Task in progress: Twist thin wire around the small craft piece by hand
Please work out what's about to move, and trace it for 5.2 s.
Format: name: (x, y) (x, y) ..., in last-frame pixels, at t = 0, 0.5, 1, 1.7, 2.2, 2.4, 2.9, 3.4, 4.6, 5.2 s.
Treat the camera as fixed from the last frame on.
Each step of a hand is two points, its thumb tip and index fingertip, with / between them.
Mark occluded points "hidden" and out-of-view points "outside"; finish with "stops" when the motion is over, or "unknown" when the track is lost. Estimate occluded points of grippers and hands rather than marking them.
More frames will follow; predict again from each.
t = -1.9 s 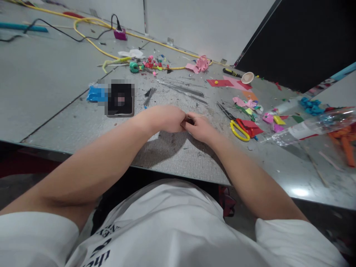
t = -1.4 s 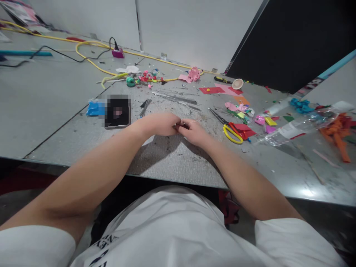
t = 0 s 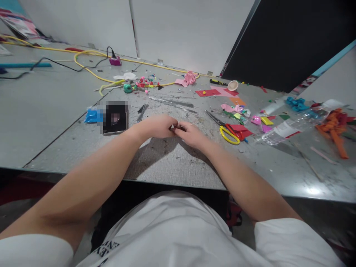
thin silver wire: (179, 125) (179, 126) (179, 126) (194, 124) stops
left hand: (173, 135)/(173, 134) (173, 135)/(173, 135) (172, 136)/(172, 135) (172, 138)/(173, 135) (172, 140)/(173, 137) (172, 139)/(172, 138) (172, 140)/(171, 139) (172, 142)/(172, 141) stops

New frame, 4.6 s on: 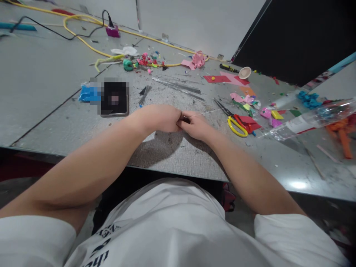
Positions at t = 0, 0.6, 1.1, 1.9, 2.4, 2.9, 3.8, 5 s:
right hand: (175, 122)/(172, 123) (175, 121)/(174, 124) (176, 121)/(174, 124) (175, 121)/(175, 124) (176, 122)/(174, 124) (175, 122)/(173, 123) (176, 122)/(174, 124) (177, 123)/(180, 126)

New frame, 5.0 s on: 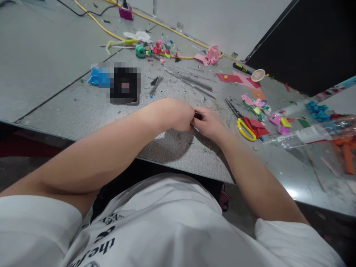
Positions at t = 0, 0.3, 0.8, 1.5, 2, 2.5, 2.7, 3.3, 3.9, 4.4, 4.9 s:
thin silver wire: (210, 111) (209, 110) (210, 104) (211, 103) (223, 107) (214, 95) (217, 101) (220, 95) (215, 94) (213, 93) (212, 98)
left hand: (186, 127)/(184, 128) (186, 122)/(184, 125) (194, 112)/(192, 111) (196, 105)/(191, 108) (199, 102)/(197, 105) (205, 97)/(199, 102) (204, 99)/(198, 103) (201, 96)/(195, 101) (205, 95)/(198, 102) (204, 96)/(200, 102) (204, 98)/(197, 102)
right hand: (186, 119)/(188, 122) (186, 117)/(186, 119) (193, 100)/(198, 113) (200, 95)/(200, 108) (203, 93)/(205, 106) (210, 88)/(208, 100) (205, 90)/(205, 102) (212, 88)/(209, 100) (214, 87)/(208, 98) (210, 89)/(206, 97) (204, 90)/(202, 100)

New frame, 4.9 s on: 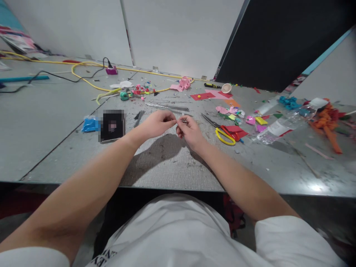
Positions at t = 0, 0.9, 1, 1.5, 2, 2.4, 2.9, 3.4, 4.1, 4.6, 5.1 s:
left hand: (177, 122)/(173, 126) (178, 122)/(176, 125) (178, 121)/(176, 125) (178, 124)/(171, 131) (180, 123)/(177, 127) (179, 121)/(174, 127) (177, 121)/(168, 127) (178, 124)/(169, 130) stops

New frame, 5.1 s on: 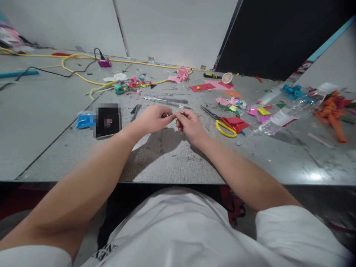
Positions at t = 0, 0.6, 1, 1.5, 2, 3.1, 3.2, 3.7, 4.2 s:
thin silver wire: (182, 112) (181, 114) (179, 117) (178, 118) (179, 116) (180, 115) (179, 115) (182, 114) (183, 114)
left hand: (175, 117)/(167, 124) (173, 120)/(167, 125) (171, 124)/(165, 128) (170, 126)/(168, 129) (170, 125)/(168, 129) (170, 126)/(174, 122) (171, 126)/(175, 122) (174, 123)/(176, 119) (175, 121)/(177, 118)
right hand: (172, 110)/(177, 118) (170, 112)/(176, 119) (169, 117)/(174, 122) (169, 120)/(173, 125) (168, 120)/(173, 124) (169, 120)/(173, 126) (168, 119)/(173, 125) (169, 117)/(174, 127) (169, 115)/(174, 125)

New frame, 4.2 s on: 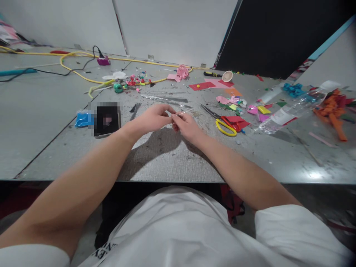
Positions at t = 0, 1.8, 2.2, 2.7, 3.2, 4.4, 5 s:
thin silver wire: (182, 113) (179, 115) (177, 116) (176, 116) (172, 121) (171, 121) (179, 115)
right hand: (169, 114)/(173, 124) (168, 118)/(173, 125) (168, 120)/(173, 127) (168, 121)/(173, 127) (169, 125)/(170, 128) (169, 125)/(168, 129) (170, 112)/(173, 121)

